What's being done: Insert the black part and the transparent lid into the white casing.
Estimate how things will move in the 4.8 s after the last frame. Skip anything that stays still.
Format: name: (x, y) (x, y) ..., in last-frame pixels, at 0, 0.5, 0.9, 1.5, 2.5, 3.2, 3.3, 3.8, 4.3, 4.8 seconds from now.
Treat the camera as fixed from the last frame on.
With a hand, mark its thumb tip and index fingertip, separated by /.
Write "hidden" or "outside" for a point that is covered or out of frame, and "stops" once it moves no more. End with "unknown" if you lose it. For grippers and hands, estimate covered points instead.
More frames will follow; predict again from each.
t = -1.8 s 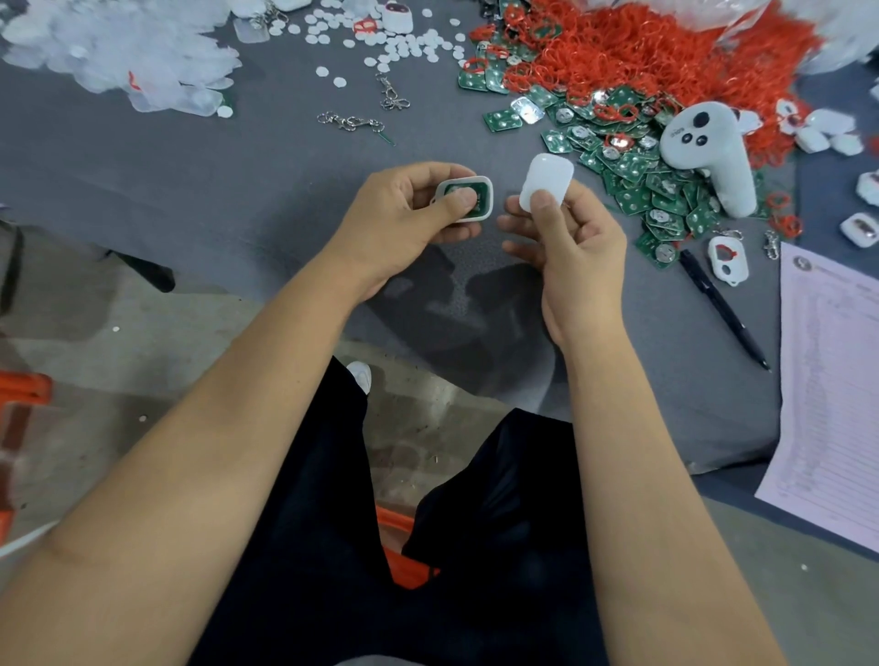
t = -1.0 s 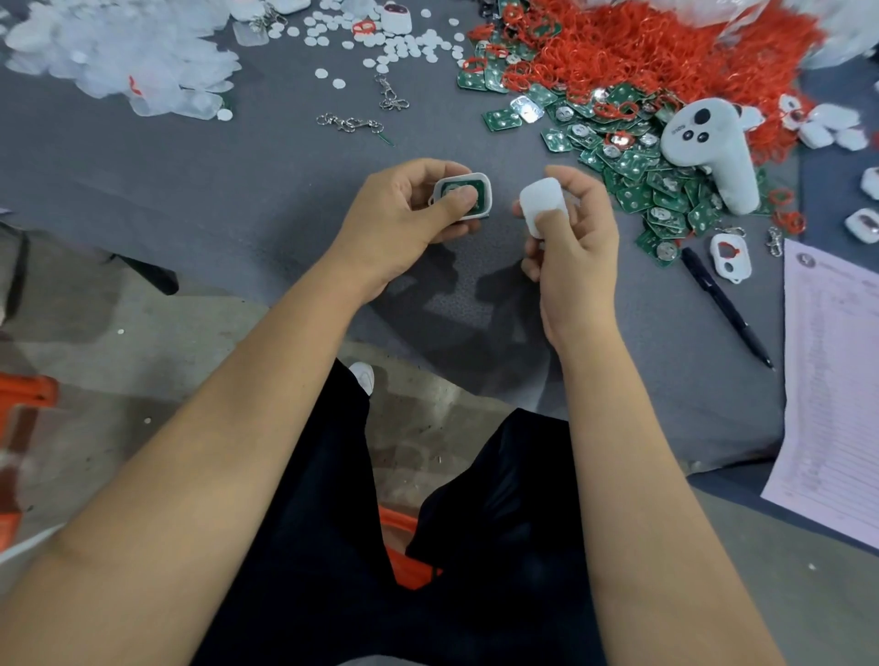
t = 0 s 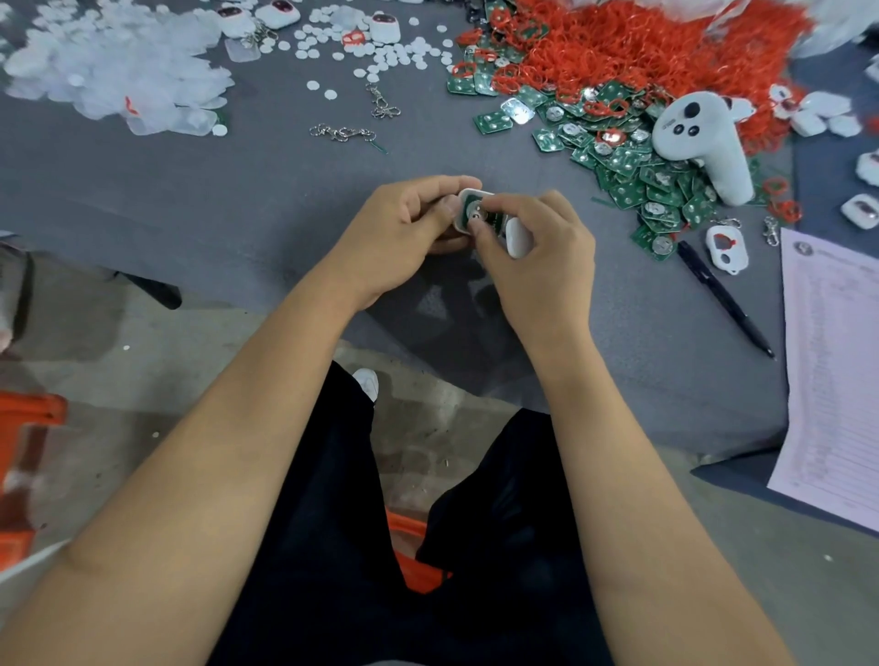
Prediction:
white back cover: (518, 236) (515, 238) (522, 238) (521, 239) (518, 238) (515, 239) (528, 232) (575, 212) (563, 192) (521, 192)
right hand: (481, 220)/(485, 205) (483, 223)/(487, 212) (486, 226)/(491, 217) (484, 225)/(491, 217) (483, 226)/(492, 216) (477, 226)/(488, 213) (484, 208)/(515, 186) (562, 196)/(543, 194) (541, 215)/(554, 181) (509, 206)/(558, 147)

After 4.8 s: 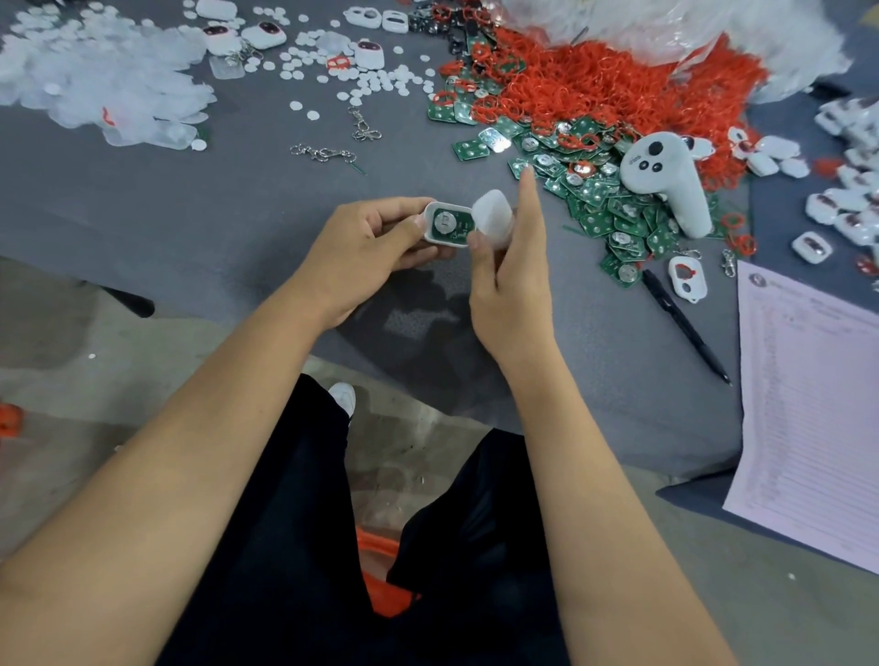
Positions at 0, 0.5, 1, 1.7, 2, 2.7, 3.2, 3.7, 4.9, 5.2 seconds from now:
white casing with circuit board and red-black face: (450, 224) (450, 232) (452, 233) (457, 238) (455, 246) (451, 246) (464, 249) (452, 224) (449, 240) (458, 240)
white back cover: (493, 218) (465, 229) (457, 231) (458, 236) (455, 245) (452, 241) (463, 247) hidden hidden hidden
left hand: (422, 219)/(448, 207) (426, 230)/(449, 211) (422, 233)/(447, 212) (434, 232)/(447, 211) (437, 242)/(453, 237) (455, 245)/(451, 241) (445, 237)/(462, 225) (439, 229)/(449, 189) (437, 235)/(447, 232) (441, 241)/(458, 230)
right hand: (481, 231)/(529, 178) (460, 257)/(472, 215) (458, 264)/(462, 215) (480, 235)/(469, 231) (477, 239)/(468, 243) (470, 244)/(464, 240) (479, 236)/(473, 242) (478, 230)/(465, 223) (458, 243)/(455, 221) (465, 253)/(463, 228)

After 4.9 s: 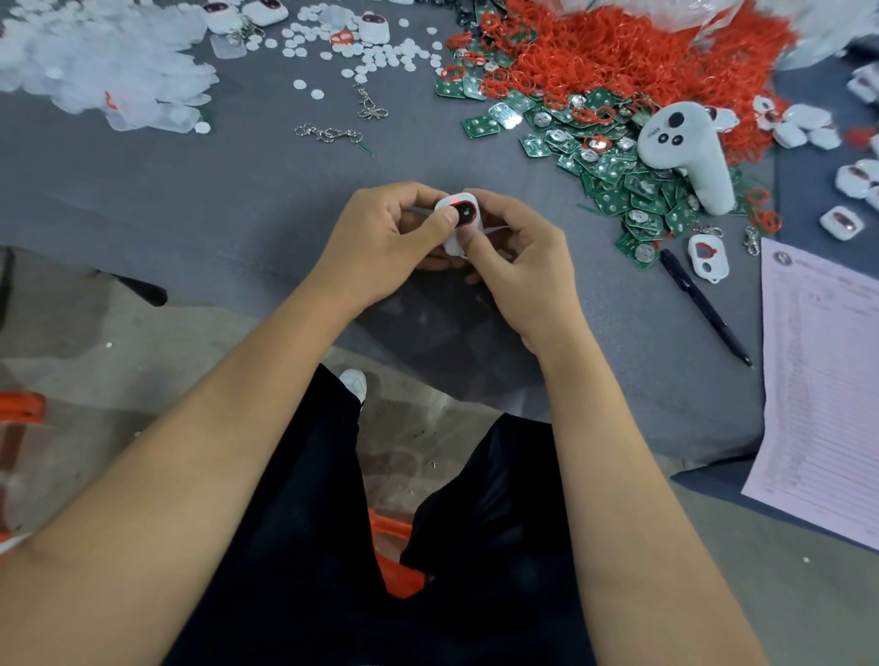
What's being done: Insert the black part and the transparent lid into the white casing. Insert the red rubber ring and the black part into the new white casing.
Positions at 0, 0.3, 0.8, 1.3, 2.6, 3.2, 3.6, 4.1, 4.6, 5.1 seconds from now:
white casing with circuit board and red-black face: (459, 221) (469, 221) (479, 218) (513, 199) outside hidden hidden hidden hidden hidden
left hand: (447, 216)/(457, 213) (451, 222)/(469, 210) (450, 230)/(474, 209) (433, 208)/(451, 209) (401, 120)/(398, 106) (256, 58)/(229, 31) (255, 58)/(237, 32) outside outside outside
right hand: (468, 224)/(465, 200) (476, 234)/(473, 208) (477, 234)/(479, 213) (524, 206)/(518, 183) (475, 139)/(463, 147) (289, 20)/(288, 36) (261, 23)/(264, 39) outside outside outside

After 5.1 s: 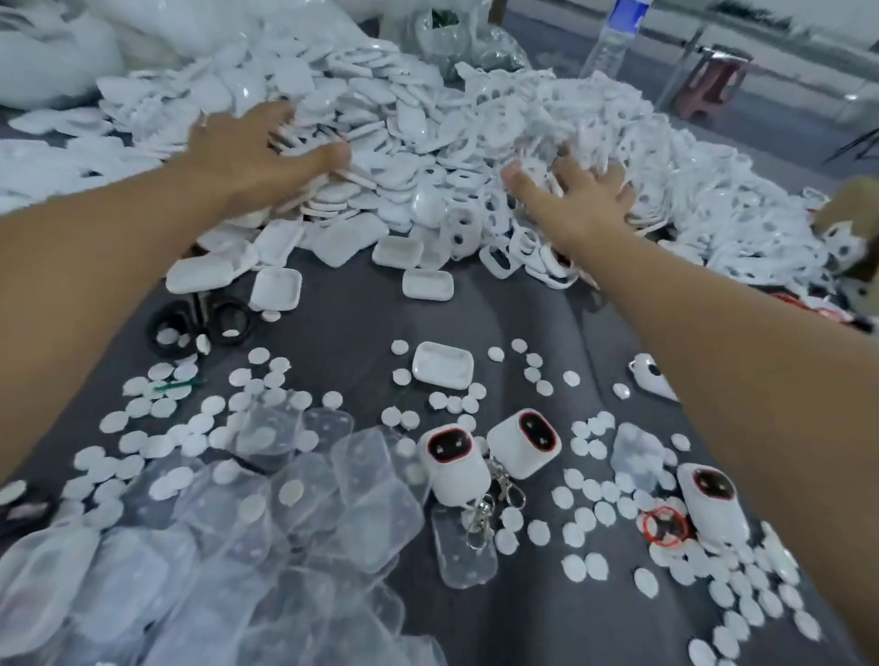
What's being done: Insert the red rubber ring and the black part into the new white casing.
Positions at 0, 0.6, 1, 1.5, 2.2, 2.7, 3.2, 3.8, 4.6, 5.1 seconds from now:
bunch of white plastic shells: (439, 192) (439, 256) (471, 321) (463, 370) (482, 392) stops
white front casing with holes: hidden hidden hidden hidden (641, 479) outside outside outside stops
left hand: (351, 146)/(292, 110) (424, 260)/(396, 235) (479, 356)/(441, 299) (423, 465)/(395, 368) outside outside outside unknown
right hand: (506, 165)/(549, 164) (500, 261)/(532, 226) (529, 358)/(527, 286) (556, 422)/(552, 387) (642, 547)/(648, 432) outside outside unknown

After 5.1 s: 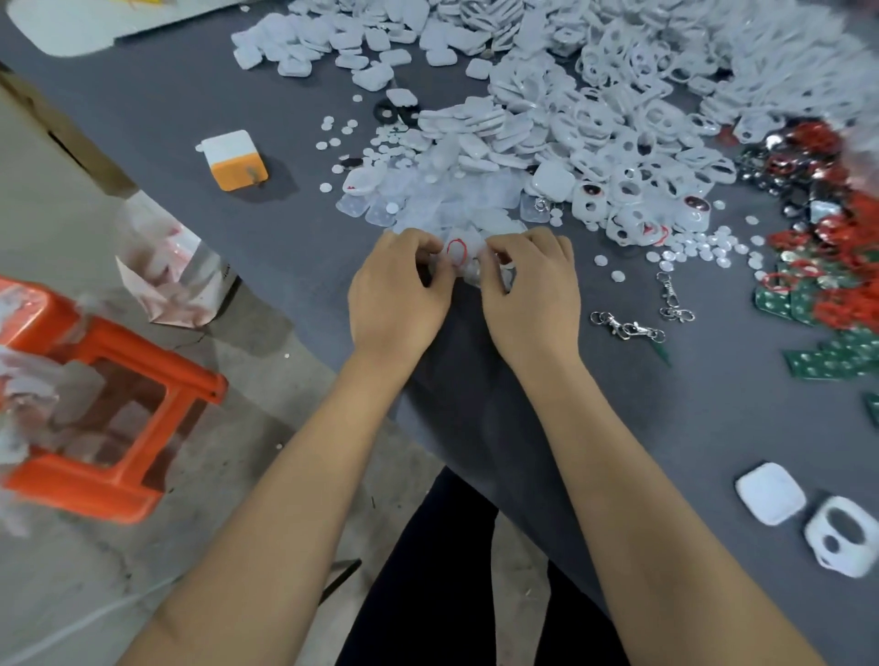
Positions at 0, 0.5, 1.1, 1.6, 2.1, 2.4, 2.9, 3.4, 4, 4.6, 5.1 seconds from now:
white back cover: (771, 493) (771, 493) (771, 493) (771, 493) (771, 493) (771, 493) (795, 498) (834, 539) (808, 517) (798, 508) (798, 508)
red rubber ring: (456, 251) (453, 253) (447, 241) (732, 397) (822, 456) (771, 450) (794, 534) (816, 541) (787, 567) (782, 502) (763, 446)
transparent lid: hidden (501, 233) (519, 254) (795, 480) outside outside outside outside outside outside (851, 480)
left hand: (444, 251)/(438, 249) (455, 257)/(447, 247) (448, 244)/(438, 236) (703, 391)/(745, 376) (792, 440)/(825, 438) (753, 438)/(773, 433) (777, 516)/(819, 501) (800, 517)/(825, 506) (768, 543)/(806, 535) (762, 480)/(787, 473) (766, 419)/(768, 421)
right hand: (487, 256)/(489, 252) (519, 245)/(511, 244) (541, 274)/(522, 275) (775, 487)/(774, 462) outside outside outside outside outside outside (866, 480)/(859, 438)

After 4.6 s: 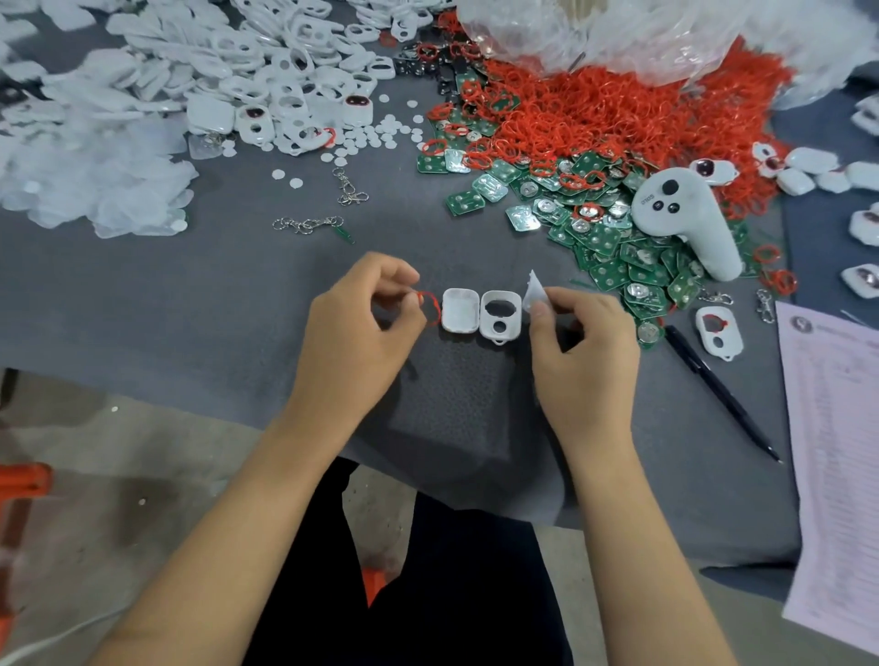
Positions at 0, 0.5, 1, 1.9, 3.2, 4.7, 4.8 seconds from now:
red rubber ring: (430, 308) (432, 276) (426, 277) (431, 267) hidden (430, 268) (430, 268)
transparent lid: (534, 291) (477, 272) (476, 270) (464, 265) (476, 273) stops
green circuit board: hidden hidden hidden hidden (522, 230) (504, 230) (494, 227)
left hand: (409, 298)/(414, 283) (418, 253)/(426, 255) (424, 254)/(424, 252) (425, 271)/(431, 255) (501, 215)/(500, 220) (404, 208)/(407, 216) (396, 240)/(398, 247)
right hand: (543, 306)/(539, 297) (500, 270)/(491, 242) (504, 256)/(490, 245) (487, 266)/(475, 259) (538, 216)/(533, 215) (519, 231)/(519, 231) (513, 229)/(508, 227)

